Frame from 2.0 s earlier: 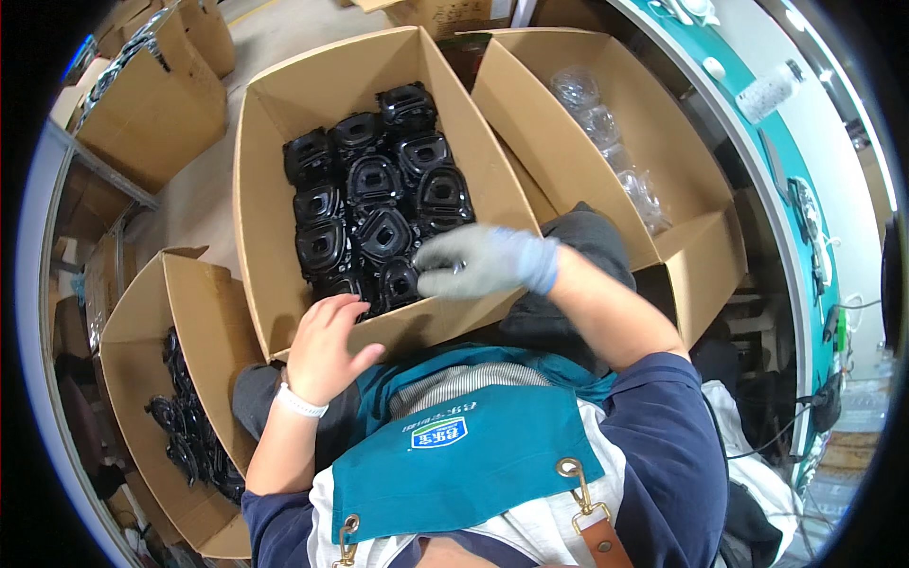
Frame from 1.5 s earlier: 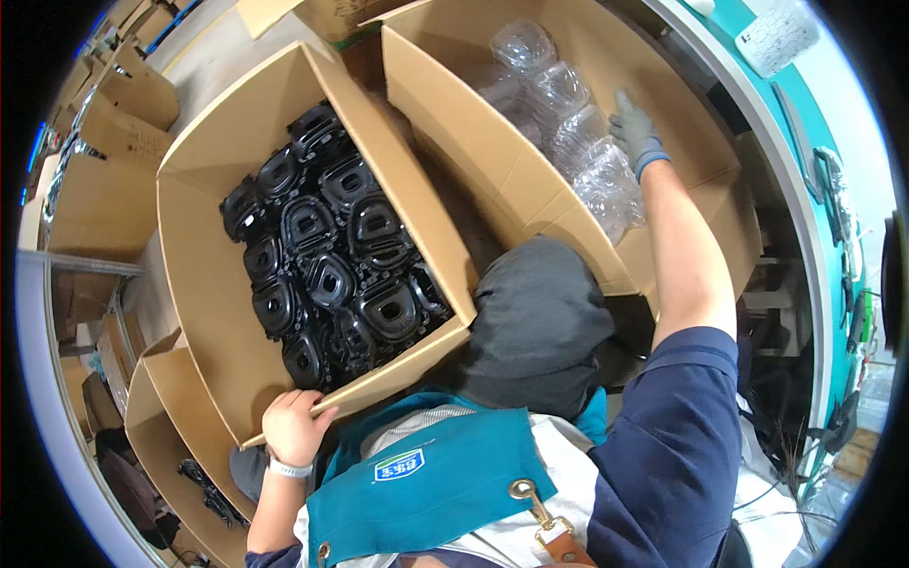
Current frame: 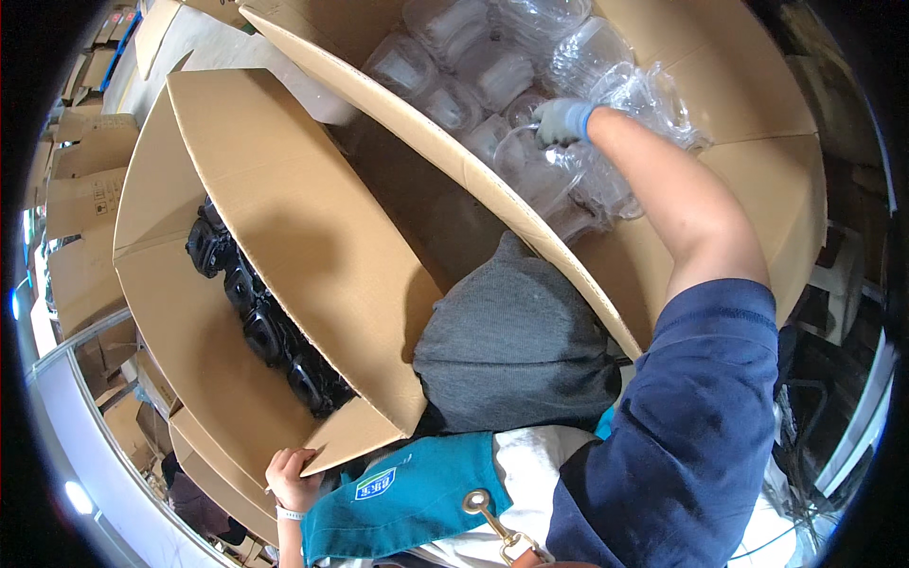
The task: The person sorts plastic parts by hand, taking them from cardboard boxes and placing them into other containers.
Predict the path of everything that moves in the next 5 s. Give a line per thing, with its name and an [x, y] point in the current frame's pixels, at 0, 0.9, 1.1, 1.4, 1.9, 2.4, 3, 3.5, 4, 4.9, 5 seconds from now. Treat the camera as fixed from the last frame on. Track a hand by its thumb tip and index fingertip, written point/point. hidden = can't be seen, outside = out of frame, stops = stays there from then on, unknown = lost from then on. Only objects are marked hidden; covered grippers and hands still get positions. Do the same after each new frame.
large cardboard box of stacked black parts: [263, 277] [263, 277] [263, 277] [263, 277] [263, 277] [289, 250] [283, 260] [260, 246] [247, 211] [215, 200] [209, 187]
small stack of clear plastic lenses: [537, 168] [596, 105] outside [275, 452] [236, 388] [612, 101] hidden hidden hidden hidden hidden
left hand: [314, 468]/[309, 455] [328, 457]/[319, 449] [324, 466]/[312, 435] [228, 426]/[286, 407] [247, 403]/[261, 387] [227, 390]/[220, 389] [233, 395]/[233, 391] [202, 355]/[204, 348] [193, 333]/[196, 324] [215, 365]/[218, 359] [216, 366]/[218, 360]
right hand: [551, 147]/[546, 141] [561, 100]/[547, 75] outside [277, 471]/[210, 477] [261, 361]/[194, 343] [573, 145]/[587, 145] [443, 185]/[453, 76] [352, 318]/[266, 308] [331, 247]/[284, 191] [375, 205]/[405, 189] [372, 211]/[401, 197]

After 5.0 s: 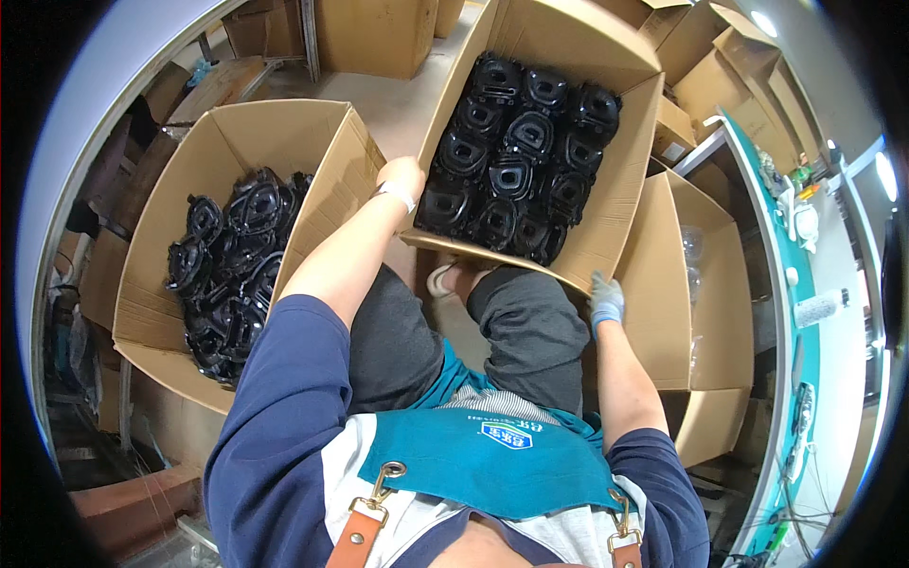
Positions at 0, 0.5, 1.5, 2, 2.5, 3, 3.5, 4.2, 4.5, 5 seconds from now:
large cardboard box of stacked black parts: [528, 145] [518, 133] [507, 149] [510, 150] [544, 182] [540, 184] [523, 207] [532, 213] [518, 209] [513, 208]
left hand: [415, 173]/[410, 174] [410, 155]/[401, 155] [388, 194]/[378, 193] [388, 197]/[382, 193] [393, 238]/[389, 232] [368, 196]/[362, 188] [416, 160]/[409, 158] [416, 195]/[412, 187] [428, 247]/[407, 230] [436, 330]/[436, 327]
right hand: [594, 272]/[597, 283] [577, 244]/[580, 253] [591, 203]/[593, 212] [589, 238]/[594, 248] [618, 285]/[618, 295] [611, 274]/[610, 283] [627, 253]/[623, 265] [629, 285]/[625, 279] [625, 283]/[622, 282] [616, 285]/[615, 283]

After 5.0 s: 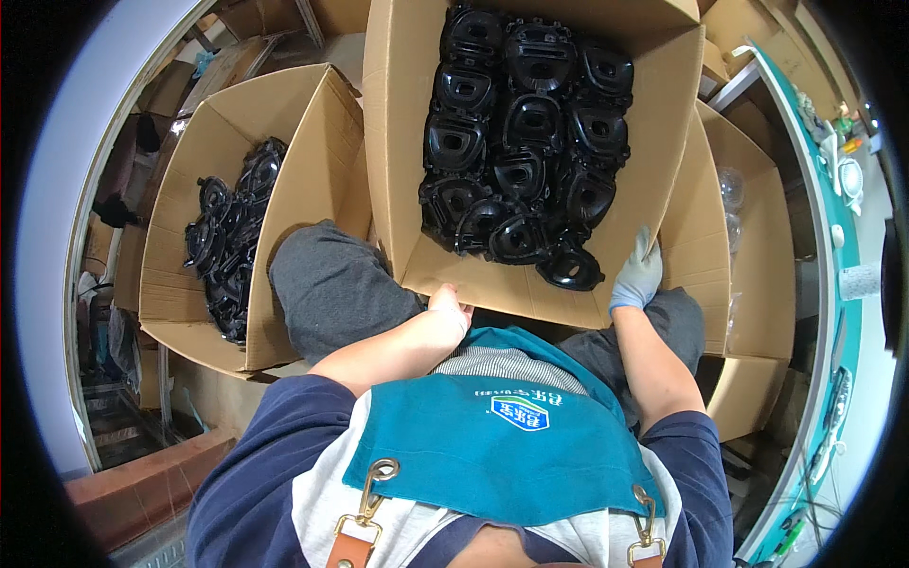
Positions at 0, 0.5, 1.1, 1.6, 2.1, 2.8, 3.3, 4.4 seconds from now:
large cardboard box of stacked black parts: [525, 149] [532, 154] [547, 147] [539, 127] [518, 109] [442, 134] [446, 140] [509, 171]
stack of clear plastic lenses: hidden hidden hidden hidden hidden [665, 239] [663, 242] [770, 212]
left hand: [451, 280]/[452, 278] [478, 283]/[481, 289] [406, 104]/[409, 91] [386, 103]/[389, 88] [340, 105]/[335, 95] [291, 120]/[274, 119] [302, 110]/[294, 111] [328, 147]/[322, 138]
right hand: [641, 232]/[642, 231] [625, 260]/[625, 254] [641, 258]/[634, 256] [769, 218]/[785, 207] [750, 216]/[732, 216] [689, 242]/[674, 253] [672, 234]/[661, 245] [760, 233]/[758, 220]

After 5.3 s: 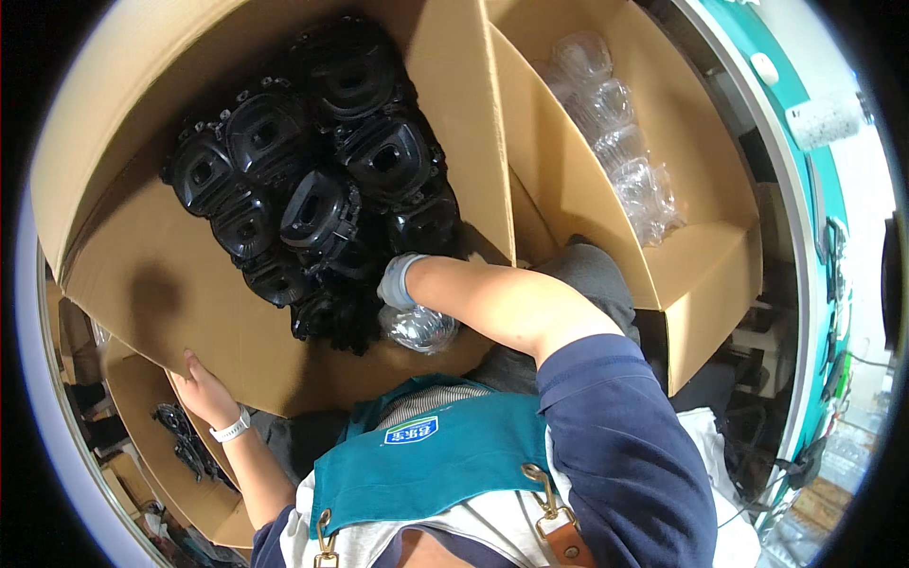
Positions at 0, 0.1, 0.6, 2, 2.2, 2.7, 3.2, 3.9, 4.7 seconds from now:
large cardboard box of stacked black parts: [298, 199] [289, 200] [301, 195] [277, 240] [277, 247] [283, 241] [293, 229] [311, 244] [294, 186]
stack of clear plastic lenses: hidden hidden [639, 203] [627, 202] [634, 198] [634, 203] [624, 198] [423, 304] [429, 301]
left hand: [185, 356]/[175, 346] [184, 357]/[175, 348] [168, 374]/[163, 366] [153, 392]/[148, 392] [152, 393]/[149, 392] [158, 399]/[154, 391] [172, 396]/[162, 391] [192, 344]/[186, 329] [176, 362]/[171, 349]
right hand: [410, 331]/[409, 327] [410, 335]/[400, 318] [641, 139]/[640, 168] [595, 224]/[603, 205] [604, 236]/[607, 207] [609, 241]/[613, 213] [619, 217]/[631, 187] [448, 364]/[405, 373] [661, 117]/[654, 120]

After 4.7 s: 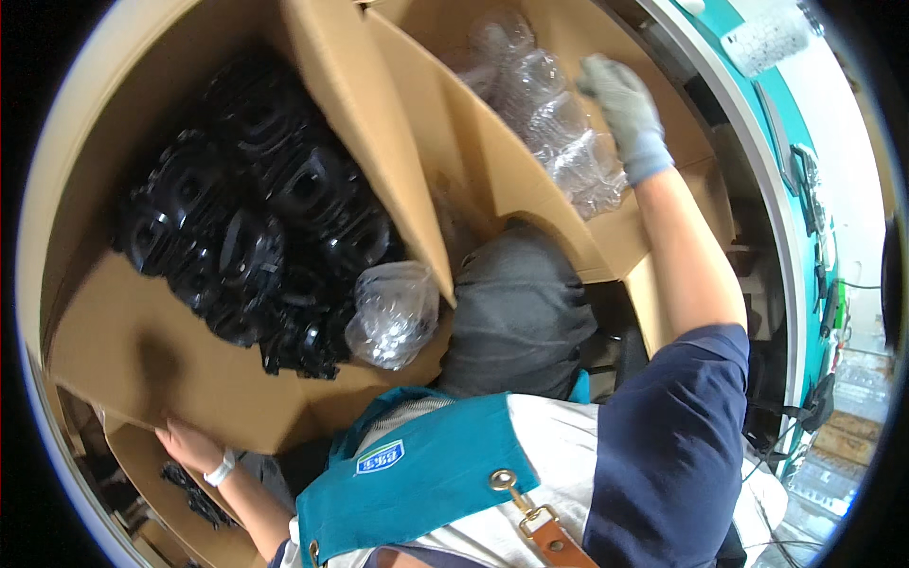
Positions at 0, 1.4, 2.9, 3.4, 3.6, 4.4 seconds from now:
large cardboard box of stacked black parts: [234, 227] [218, 290] [242, 245] [237, 242] [242, 238] [208, 309]
stack of clear plastic lenses: hidden [514, 169] [355, 276] [390, 293] stops
left hand: [162, 420]/[155, 408] [138, 471]/[137, 454] [167, 402]/[159, 388] [169, 420]/[160, 407] [164, 426]/[157, 417] [148, 494]/[133, 483]
right hand: [580, 73]/[576, 78] [526, 209]/[527, 202] [348, 325]/[322, 312] [446, 212]/[425, 201] [576, 106]/[576, 132] [506, 200]/[516, 193]

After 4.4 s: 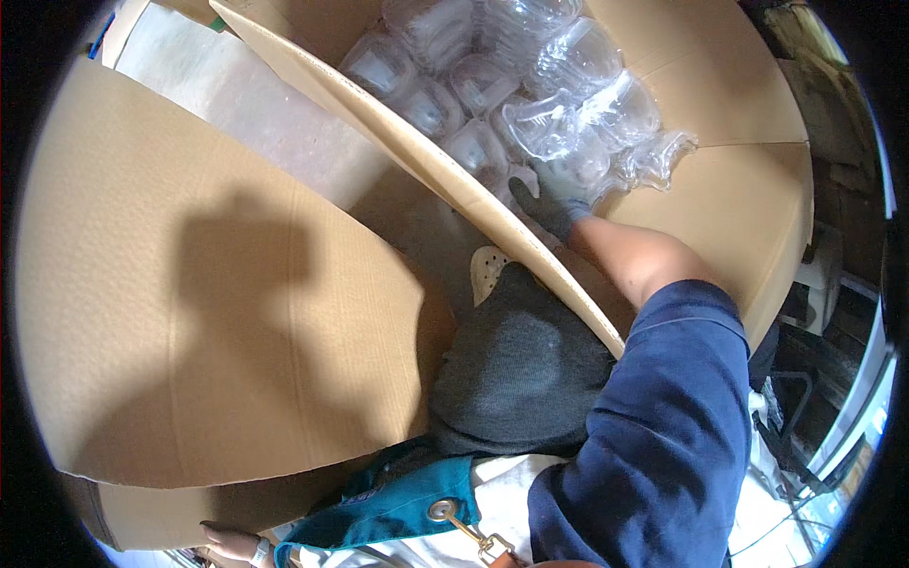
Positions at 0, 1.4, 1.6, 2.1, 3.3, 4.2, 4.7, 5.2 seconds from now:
large cardboard box of stacked black parts: [220, 341] [235, 349] [238, 344] [237, 344] [216, 434] stops
tall stack of clear plastic lenses: [547, 128] [548, 129] [548, 128] [534, 120] [329, 519] [359, 380] [340, 443] [363, 400]
left hand: [206, 527]/[193, 520] [214, 528]/[203, 520] [216, 526]/[201, 517] [208, 528]/[202, 520] outside outside outside [209, 425]/[221, 418]
right hand: [516, 180]/[530, 165] [482, 120]/[487, 119] [485, 119]/[487, 121] [463, 132]/[471, 97] [281, 507]/[252, 432] [341, 348]/[351, 330] [325, 421]/[305, 390] [350, 414]/[326, 387]

